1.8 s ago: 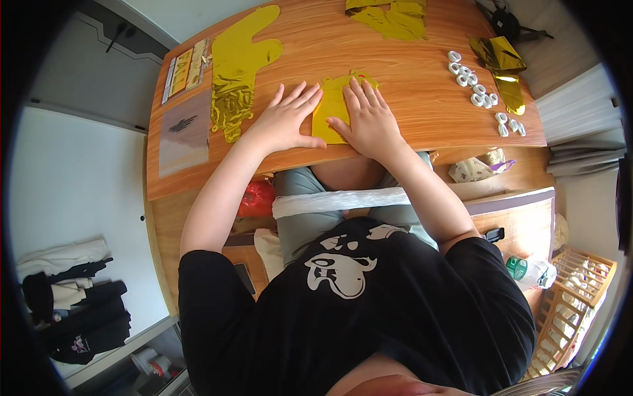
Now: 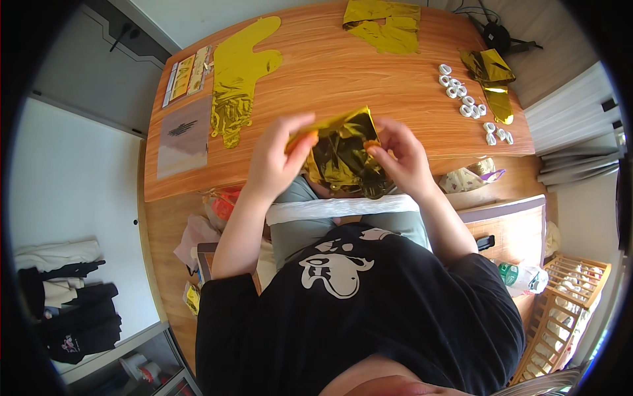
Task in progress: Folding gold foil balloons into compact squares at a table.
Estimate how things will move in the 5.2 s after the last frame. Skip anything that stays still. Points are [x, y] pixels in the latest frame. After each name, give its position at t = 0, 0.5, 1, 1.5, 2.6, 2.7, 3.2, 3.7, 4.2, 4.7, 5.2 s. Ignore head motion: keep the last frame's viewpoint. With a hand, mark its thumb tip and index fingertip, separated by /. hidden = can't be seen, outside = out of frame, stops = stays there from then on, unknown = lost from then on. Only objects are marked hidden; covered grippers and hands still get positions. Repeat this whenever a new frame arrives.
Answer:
left hand: [314, 148]/[313, 128] [347, 128]/[345, 98] [347, 127]/[345, 101] unknown
right hand: [368, 155]/[366, 132] [365, 125]/[365, 106] [368, 117]/[359, 111] [364, 122]/[359, 115] [371, 133]/[366, 128] [370, 134]/[366, 128] [374, 132]/[363, 127] [375, 139]/[363, 132] [382, 153]/[370, 143] [378, 145]/[366, 136] [367, 143]/[362, 133]

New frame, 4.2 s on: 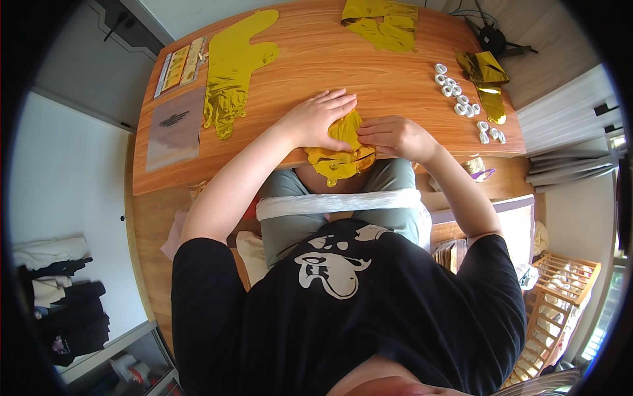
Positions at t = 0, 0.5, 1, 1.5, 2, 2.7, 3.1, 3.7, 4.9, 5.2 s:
gold foil balloon: [339, 147] [335, 138] [336, 135] [336, 135] [336, 134] [341, 139] stops
left hand: [345, 146]/[355, 99] [343, 137]/[354, 92] [335, 145]/[357, 92] [330, 141]/[357, 85] [331, 121]/[342, 85] [328, 123]/[338, 103] [336, 130]/[349, 106] stops
right hand: [377, 149]/[366, 138] [374, 141]/[362, 131] [363, 138]/[358, 128] [338, 122]/[342, 115] [338, 118]/[339, 109] [349, 139]/[345, 132] [358, 136]/[356, 128] [362, 157]/[362, 150] [359, 143]/[352, 135] [363, 147]/[355, 140]

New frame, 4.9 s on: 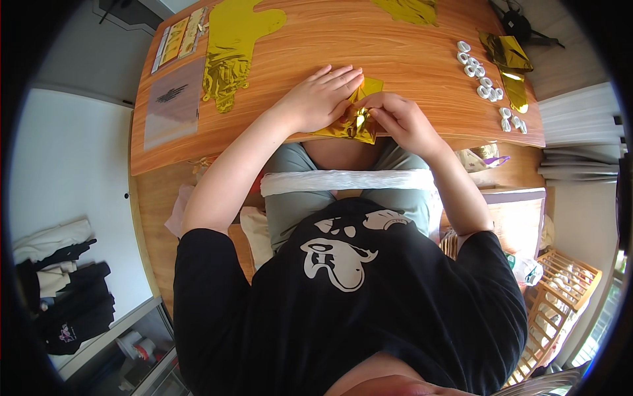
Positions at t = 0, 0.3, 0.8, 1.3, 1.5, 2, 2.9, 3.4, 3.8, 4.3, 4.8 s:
gold foil balloon: [354, 113] [352, 113] [353, 112] [347, 109] [345, 107] [341, 105] [346, 105] [345, 100] [348, 99] [345, 98] [343, 98]
left hand: [347, 102]/[361, 76] [347, 101]/[362, 76] [345, 99]/[361, 77] [336, 91]/[354, 61] [317, 106]/[333, 74] [306, 128]/[322, 84] [343, 152]/[342, 111] [324, 124]/[335, 98] [346, 111]/[359, 77] [339, 109]/[359, 78] [338, 99]/[360, 75]
right hand: [373, 119]/[366, 110] [377, 124]/[369, 116] [364, 108]/[362, 100] [357, 100]/[357, 93] [355, 97]/[356, 90] [354, 95]/[356, 89] [358, 94]/[361, 76] [348, 138]/[346, 111] [343, 123]/[347, 111] [359, 116]/[350, 100] [357, 107]/[350, 98]

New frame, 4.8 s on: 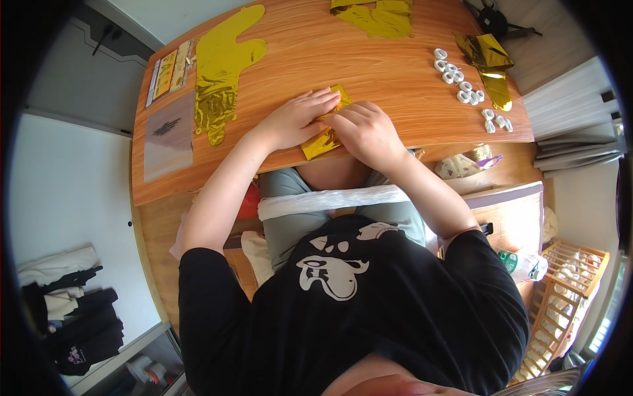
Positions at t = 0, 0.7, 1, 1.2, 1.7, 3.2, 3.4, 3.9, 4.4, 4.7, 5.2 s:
left hand: [322, 122]/[341, 97] [315, 92]/[328, 91] [314, 92]/[327, 91] [314, 95]/[327, 91] [328, 115]/[338, 91] [333, 134]/[343, 100] unknown
right hand: [339, 130]/[332, 122] [353, 112]/[352, 99] [350, 113]/[341, 100] [345, 114]/[332, 99] [353, 120]/[349, 106] [369, 149]/[362, 131] [372, 156]/[367, 131] [376, 143]/[366, 124] [356, 122]/[347, 113] [356, 125]/[348, 120] [342, 119]/[339, 107]

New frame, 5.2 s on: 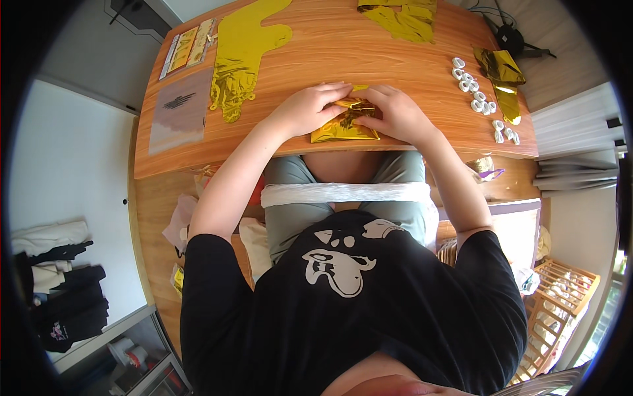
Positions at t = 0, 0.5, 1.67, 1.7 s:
left hand: [339, 109]/[350, 87] [317, 100]/[297, 85] [320, 98]/[315, 78] [321, 100]/[318, 79]
right hand: [360, 112]/[359, 99] [351, 99]/[364, 100] stops

